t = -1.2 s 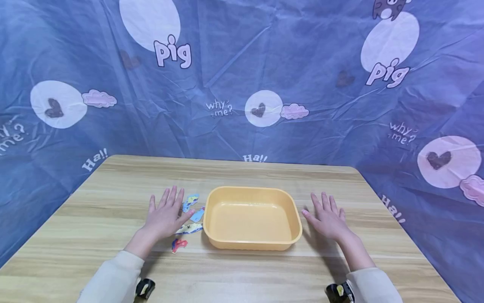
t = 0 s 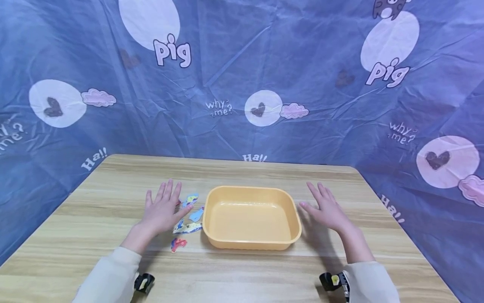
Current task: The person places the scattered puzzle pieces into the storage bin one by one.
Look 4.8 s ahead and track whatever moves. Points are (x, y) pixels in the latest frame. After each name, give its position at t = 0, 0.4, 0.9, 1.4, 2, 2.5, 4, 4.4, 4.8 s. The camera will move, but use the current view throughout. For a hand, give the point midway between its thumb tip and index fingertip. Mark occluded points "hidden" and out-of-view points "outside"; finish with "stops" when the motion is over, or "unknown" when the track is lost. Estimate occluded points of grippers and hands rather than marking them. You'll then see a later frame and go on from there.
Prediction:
left hand: (188, 196) (182, 194) (176, 197) (173, 200) (172, 206) (175, 210) (175, 213) stops
right hand: (311, 194) (305, 192) (302, 199) (302, 201) (301, 204) stops

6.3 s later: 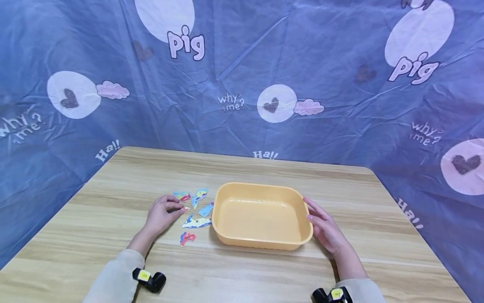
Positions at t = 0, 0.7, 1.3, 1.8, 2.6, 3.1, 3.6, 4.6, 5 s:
small pink and white puzzle piece: (186, 209) (187, 208) (186, 206) (185, 204) (182, 199) (186, 196) (194, 187) (229, 178) (246, 177)
left hand: (186, 211) (186, 210) (186, 209) (184, 207) (181, 203) (184, 200) (194, 191) (229, 181) (246, 180)

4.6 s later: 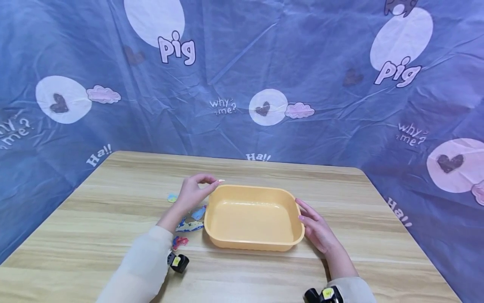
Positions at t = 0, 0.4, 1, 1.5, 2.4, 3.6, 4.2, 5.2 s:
small pink and white puzzle piece: (222, 180) (238, 179) (253, 178) (266, 179) (274, 189) (279, 202) (279, 205) (277, 211)
left hand: (222, 183) (238, 182) (254, 182) (268, 182) (277, 192) (281, 204) (282, 208) (281, 211)

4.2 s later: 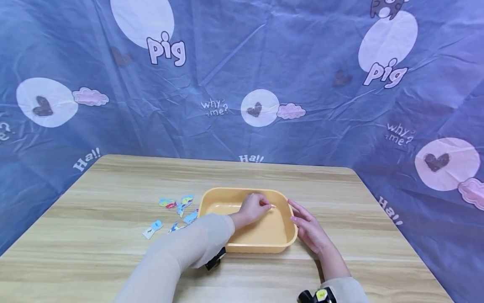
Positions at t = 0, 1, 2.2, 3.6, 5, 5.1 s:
left hand: (275, 209) (274, 212) (267, 183) (190, 183) (163, 233) (165, 237)

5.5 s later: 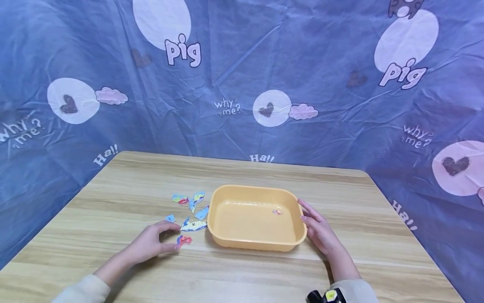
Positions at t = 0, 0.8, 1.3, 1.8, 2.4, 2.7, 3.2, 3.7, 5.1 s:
red and blue puzzle piece: (185, 241) (184, 240) (184, 241) (184, 240) (185, 239) (184, 238) (182, 231) (180, 224) (191, 200)
left hand: (182, 241) (184, 244) (185, 244) (185, 244) (185, 244) (186, 243) (184, 238) (182, 229) (193, 204)

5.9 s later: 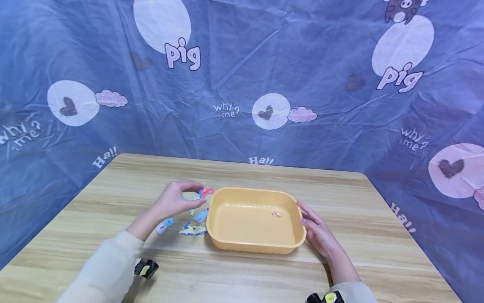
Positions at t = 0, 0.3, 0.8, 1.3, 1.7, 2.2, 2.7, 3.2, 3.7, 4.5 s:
red and blue puzzle piece: (206, 193) (212, 192) (224, 193) (235, 195) (244, 194) (254, 191) (259, 192) (261, 197) (262, 201) (263, 206)
left hand: (208, 195) (213, 195) (227, 196) (239, 199) (248, 197) (257, 195) (263, 195) (267, 201) (268, 206) (268, 210)

